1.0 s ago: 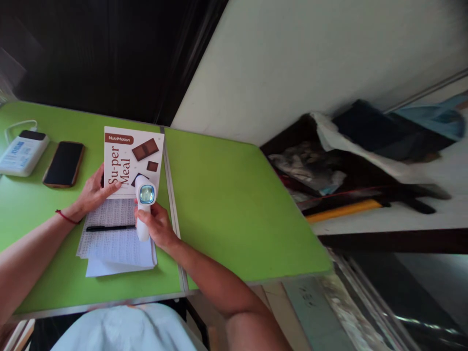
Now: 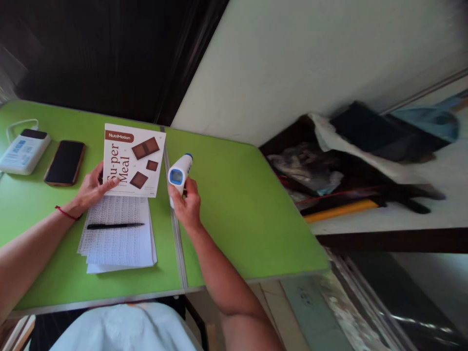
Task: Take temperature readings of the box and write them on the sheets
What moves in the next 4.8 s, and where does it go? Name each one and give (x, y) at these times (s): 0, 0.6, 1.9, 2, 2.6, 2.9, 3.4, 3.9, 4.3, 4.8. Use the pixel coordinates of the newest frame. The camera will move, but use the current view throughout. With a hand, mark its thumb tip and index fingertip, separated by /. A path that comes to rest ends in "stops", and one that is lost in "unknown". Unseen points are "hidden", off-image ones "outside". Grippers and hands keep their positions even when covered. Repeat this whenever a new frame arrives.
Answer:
white Super Meal box: (133, 160) (119, 145) (126, 146) stops
white and blue infrared thermometer: (178, 178) (176, 184) (177, 188) stops
black pen: (115, 225) (115, 225) (176, 202) (174, 198) (166, 201) stops
left hand: (122, 179)/(119, 166) (110, 167)/(105, 154) (136, 214)/(136, 200) (139, 221)/(141, 201) stops
right hand: (170, 187)/(173, 182) (173, 192)/(178, 183) (155, 197)/(156, 197) (154, 196)/(154, 195) (150, 199)/(151, 204) stops

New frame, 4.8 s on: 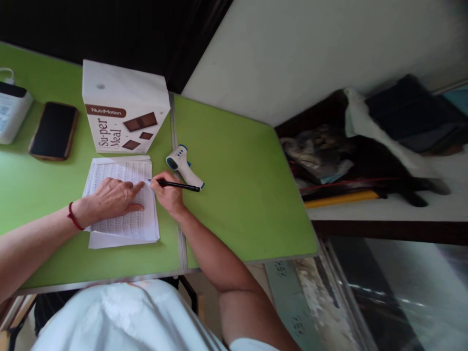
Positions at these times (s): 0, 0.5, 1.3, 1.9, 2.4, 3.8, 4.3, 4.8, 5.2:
white Super Meal box: (124, 112) (124, 112) (124, 112) (124, 112) (124, 112) (124, 112) (124, 105) (137, 133) (135, 132)
black pen: (175, 184) (178, 184) (177, 183) (176, 184) (176, 184) (126, 212) (118, 223) stops
left hand: (141, 205)/(142, 183) (141, 205)/(142, 182) (140, 205)/(142, 182) (141, 205)/(142, 183) (140, 206)/(142, 182) (106, 146)/(87, 124) (110, 139)/(94, 117) (118, 153)/(113, 148) (117, 154)/(112, 146)
right hand: (153, 179)/(154, 184) (156, 179)/(157, 183) (155, 179)/(156, 182) (154, 179)/(155, 183) (154, 178)/(155, 183) (147, 208)/(141, 210) (134, 227)/(131, 216) (132, 228)/(130, 216) (174, 177)/(178, 173)

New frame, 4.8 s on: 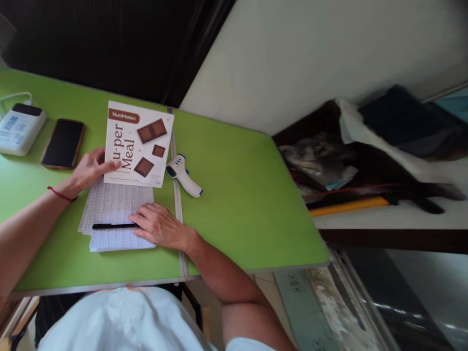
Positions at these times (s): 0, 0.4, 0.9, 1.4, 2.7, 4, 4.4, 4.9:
white and blue infrared thermometer: (183, 175) (181, 174) (182, 173) (147, 195) stops
left hand: (121, 162)/(117, 158) (120, 163)/(116, 155) (121, 166)/(119, 156) (121, 169)/(115, 155) stops
right hand: (134, 233)/(132, 222) (174, 185)/(178, 180) (168, 187)/(167, 175) (139, 202)/(140, 202) (138, 201)/(139, 202) (139, 201)/(140, 200) (134, 206)/(139, 200) (136, 208)/(143, 199)

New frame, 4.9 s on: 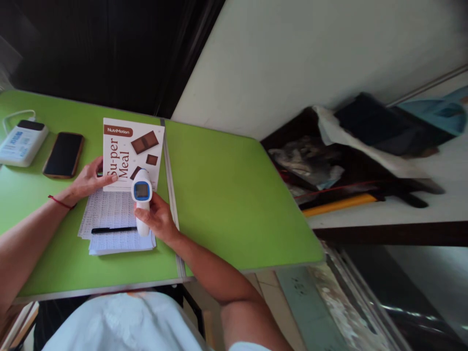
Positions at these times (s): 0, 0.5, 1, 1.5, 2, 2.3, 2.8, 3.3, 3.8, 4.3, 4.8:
white Super Meal box: (133, 156) (133, 155) (121, 137) (126, 139) stops
white and blue infrared thermometer: (143, 201) (177, 181) (177, 185) stops
black pen: (119, 230) (119, 230) (119, 230) (119, 229) (177, 196) (169, 197) stops
left hand: (119, 178)/(116, 164) (119, 175)/(119, 164) (114, 163)/(108, 146) (109, 162)/(94, 148) (138, 216)/(138, 201) stops
right hand: (134, 211)/(140, 204) (174, 188)/(176, 179) (153, 202)/(152, 197) (135, 227)/(139, 228) (156, 192)/(157, 191) (151, 193)/(153, 197) stops

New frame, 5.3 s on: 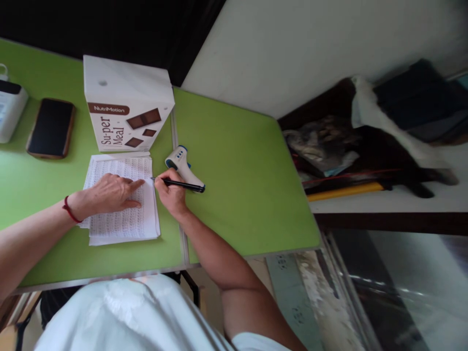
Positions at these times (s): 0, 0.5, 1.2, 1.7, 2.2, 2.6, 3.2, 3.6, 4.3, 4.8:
white Super Meal box: (127, 108) (127, 108) (127, 108) (127, 108) (122, 101) (118, 96) (137, 130) (135, 130) (134, 135) (136, 135)
white and blue infrared thermometer: (184, 169) (184, 169) (184, 169) (184, 169) (184, 169) (184, 169) (184, 169) (181, 167) (151, 191) (150, 188)
black pen: (179, 184) (180, 184) (177, 184) (182, 191) (124, 206) stops
right hand: (158, 177)/(160, 183) (158, 177)/(160, 184) (157, 177)/(158, 183) (165, 178)/(165, 177) (141, 200)/(139, 199) (137, 206)/(137, 200) (140, 206)/(140, 201) (176, 174)/(185, 162) (140, 201)/(136, 192) (139, 196)/(142, 198)

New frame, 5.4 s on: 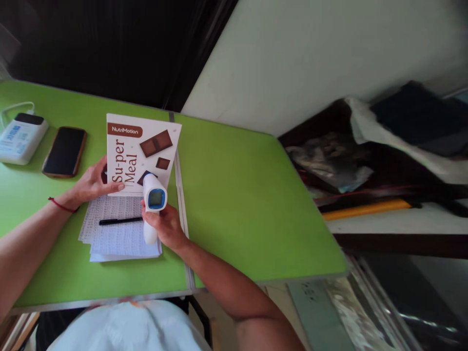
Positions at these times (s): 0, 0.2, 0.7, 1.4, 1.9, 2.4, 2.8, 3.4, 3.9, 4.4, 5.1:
white Super Meal box: (142, 155) (142, 150) (142, 152) (141, 152) (140, 151) (143, 152) (127, 132) stops
white and blue infrared thermometer: (153, 206) (154, 203) (153, 206) (153, 206) (155, 206) (191, 180) (186, 182) (185, 183) (189, 187) stops
black pen: (126, 220) (126, 220) (126, 220) (126, 220) (126, 220) (126, 220) (126, 220) (126, 220) (138, 212) (188, 203) (175, 202)
left hand: (125, 187)/(122, 165) (126, 186)/(123, 165) (127, 186)/(123, 164) (127, 186)/(121, 163) (127, 185)/(121, 162) (125, 182)/(120, 158) (119, 165)/(108, 140) (115, 163)/(105, 146) (133, 194)/(137, 195) (140, 221)/(146, 199) (142, 220)/(145, 198)
right hand: (141, 212)/(143, 213) (142, 211)/(145, 213) (142, 211)/(145, 213) (141, 212)/(144, 213) (144, 212)/(145, 212) (180, 185)/(182, 181) (183, 189)/(187, 178) (175, 193)/(174, 183) (159, 207)/(156, 211) (161, 197)/(163, 197) (155, 196)/(157, 201)

